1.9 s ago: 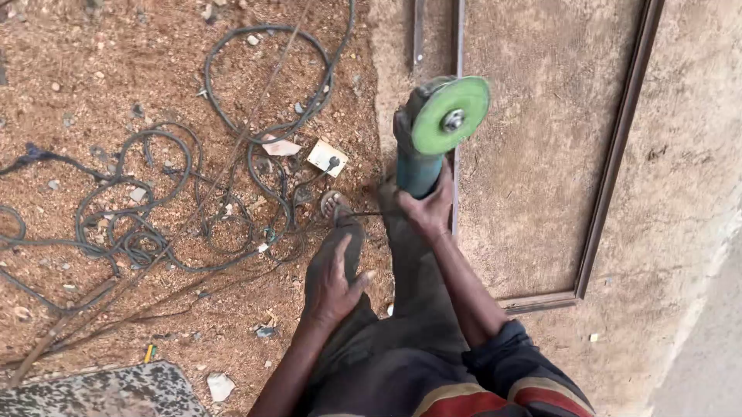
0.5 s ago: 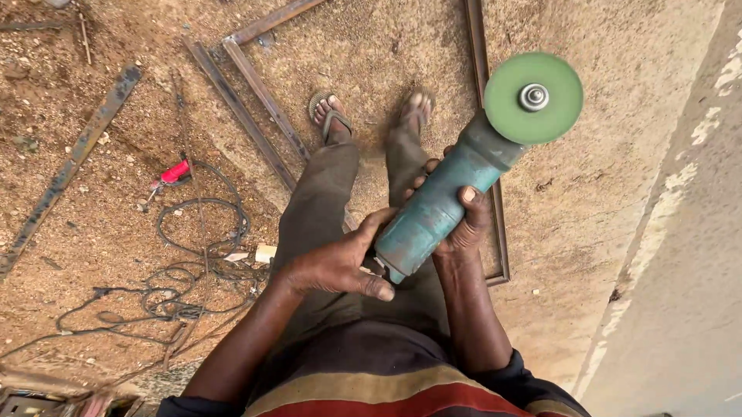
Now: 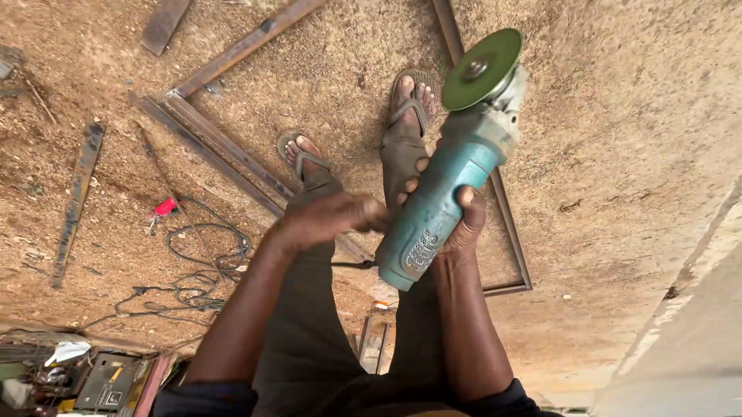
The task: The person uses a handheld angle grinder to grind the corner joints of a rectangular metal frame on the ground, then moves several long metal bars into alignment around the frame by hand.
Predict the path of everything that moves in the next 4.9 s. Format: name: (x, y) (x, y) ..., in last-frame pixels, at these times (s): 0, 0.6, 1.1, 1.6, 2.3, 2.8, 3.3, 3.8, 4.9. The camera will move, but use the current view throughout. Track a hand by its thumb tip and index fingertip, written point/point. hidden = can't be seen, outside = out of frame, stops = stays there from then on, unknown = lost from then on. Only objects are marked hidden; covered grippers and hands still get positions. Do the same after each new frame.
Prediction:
teal angle grinder with green disc: (454, 168) (534, 173) (449, 85) (394, 25) (401, 24) (437, 32) (406, 25) (443, 18) (406, 23)
long rusty metal bar: (499, 185) (499, 111) (492, 55) stops
left hand: (381, 205)/(391, 215) (488, 33)/(483, 32) (415, 152)/(407, 128) (391, 109)/(383, 90) (397, 117)/(385, 89) (403, 122)/(389, 100) (404, 116)/(389, 90) (405, 120)/(391, 90) (402, 119)/(386, 97)
right hand: (468, 192)/(434, 160) (526, 201)/(509, 169) (418, 122)/(464, 93) (376, 67)/(422, 23) (378, 63)/(419, 25) (411, 68)/(451, 36) (385, 66)/(430, 18) (413, 54)/(464, 21) (389, 64)/(428, 19)

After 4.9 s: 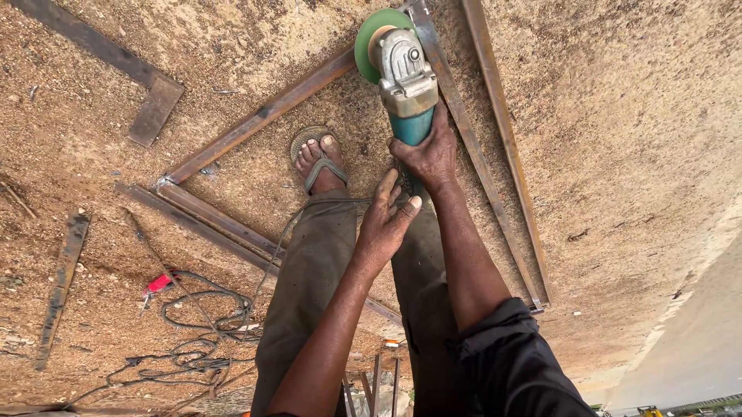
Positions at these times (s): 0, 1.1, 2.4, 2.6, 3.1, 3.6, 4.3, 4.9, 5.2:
teal angle grinder with green disc: (409, 100) (416, 104) (401, 102) (410, 105) (444, 169) (384, 102) (393, 93) (395, 94) (398, 104)
left hand: (416, 200)/(393, 171) (412, 204)/(389, 174) (381, 217)/(367, 192) (393, 236)/(381, 206) (431, 283)/(424, 248) (386, 235)/(376, 209) (382, 230)/(371, 206) (379, 227)/(366, 203) (378, 224)/(364, 200)
right hand: (395, 142)/(430, 93) (400, 146)/(433, 94) (388, 143)/(426, 91) (395, 148)/(426, 103) (419, 204)/(466, 167) (372, 139)/(411, 93) (380, 138)/(413, 82) (381, 142)/(417, 84) (385, 149)/(420, 94)

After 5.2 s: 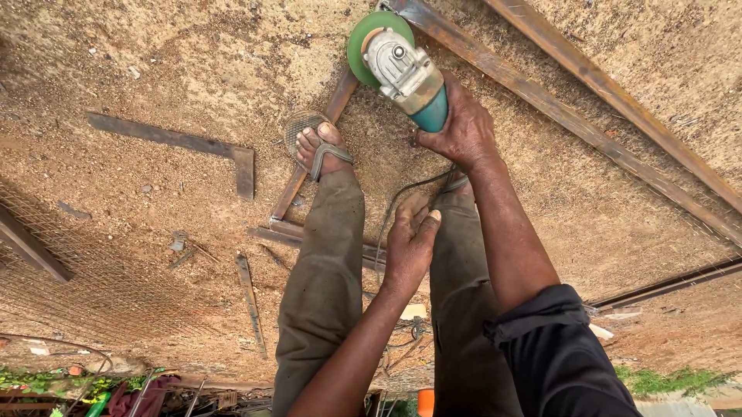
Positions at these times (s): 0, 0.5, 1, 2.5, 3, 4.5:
teal angle grinder with green disc: (417, 90) (409, 88) (400, 80) (405, 85) (397, 77) (408, 88)
right hand: (420, 140)/(438, 70) (415, 142)/(434, 66) (406, 132)/(425, 60) (409, 136)/(429, 61) (402, 126)/(422, 56) (410, 134)/(433, 66)

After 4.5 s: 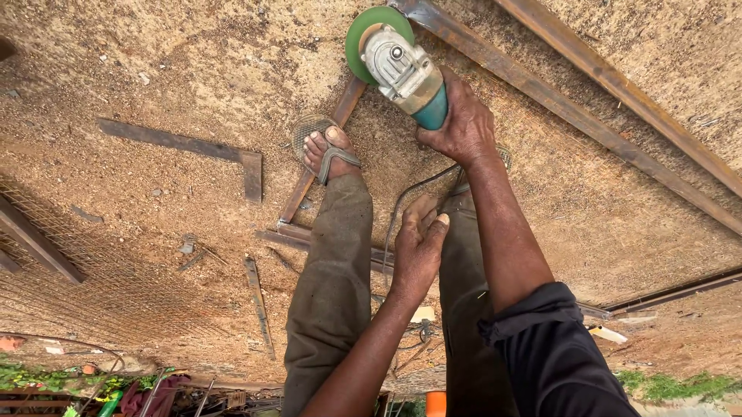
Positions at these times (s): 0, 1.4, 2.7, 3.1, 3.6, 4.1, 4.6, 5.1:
teal angle grinder with green disc: (416, 89) (423, 90) (427, 92) (427, 92) (417, 86) (463, 96) (420, 97) (406, 95)
left hand: (442, 218)/(426, 196) (444, 221)/(426, 194) (443, 221)/(425, 194) (446, 222)/(427, 195) (444, 220)/(426, 194) (448, 221)/(432, 195) (451, 217)/(435, 190) (451, 214)/(435, 183)
right hand: (419, 136)/(443, 67) (425, 134)/(448, 66) (431, 134)/(450, 71) (432, 136)/(454, 68) (422, 130)/(443, 62) (456, 143)/(491, 79) (422, 143)/(456, 79) (406, 140)/(437, 78)

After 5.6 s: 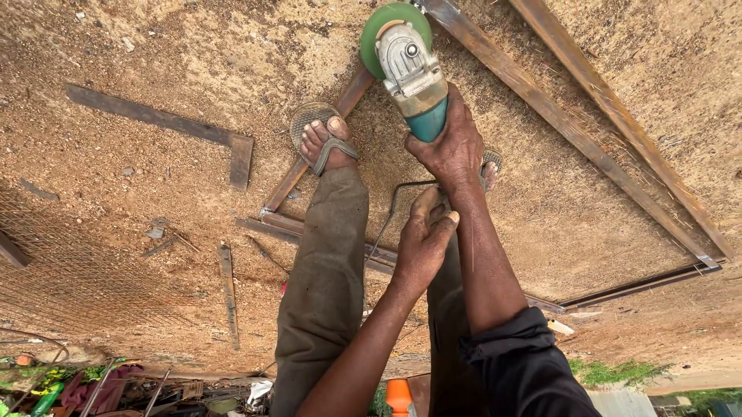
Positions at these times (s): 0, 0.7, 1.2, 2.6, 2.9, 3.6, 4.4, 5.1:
teal angle grinder with green disc: (419, 95) (420, 99) (425, 97) (446, 95) (431, 95) (445, 95) (442, 93) (452, 95)
left hand: (452, 217)/(436, 186) (455, 219)/(438, 188) (452, 220)/(437, 187) (452, 216)/(434, 185) (445, 209)/(430, 180) (448, 210)/(429, 179) (447, 212)/(431, 182) (443, 206)/(424, 175)
right hand: (412, 139)/(450, 82) (412, 149)/(446, 88) (414, 149)/(452, 87) (429, 146)/(474, 86) (422, 148)/(471, 89) (430, 144)/(482, 87) (430, 144)/(478, 86) (442, 144)/(492, 84)

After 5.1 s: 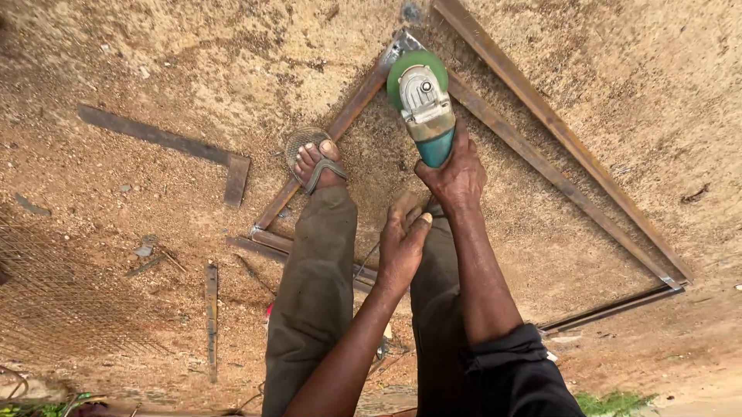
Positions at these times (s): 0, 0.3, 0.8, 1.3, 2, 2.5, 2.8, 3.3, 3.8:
teal angle grinder with green disc: (430, 124) (418, 121) (421, 122) (415, 124) (409, 122) (417, 121) (405, 132) (407, 126) (404, 124)
right hand: (422, 166)/(464, 116) (413, 166)/(452, 113) (409, 165)/(451, 117) (403, 169)/(438, 118) (399, 165)/(433, 114) (404, 165)/(441, 113) (397, 174)/(428, 121) (399, 167)/(431, 116) (394, 166)/(428, 115)

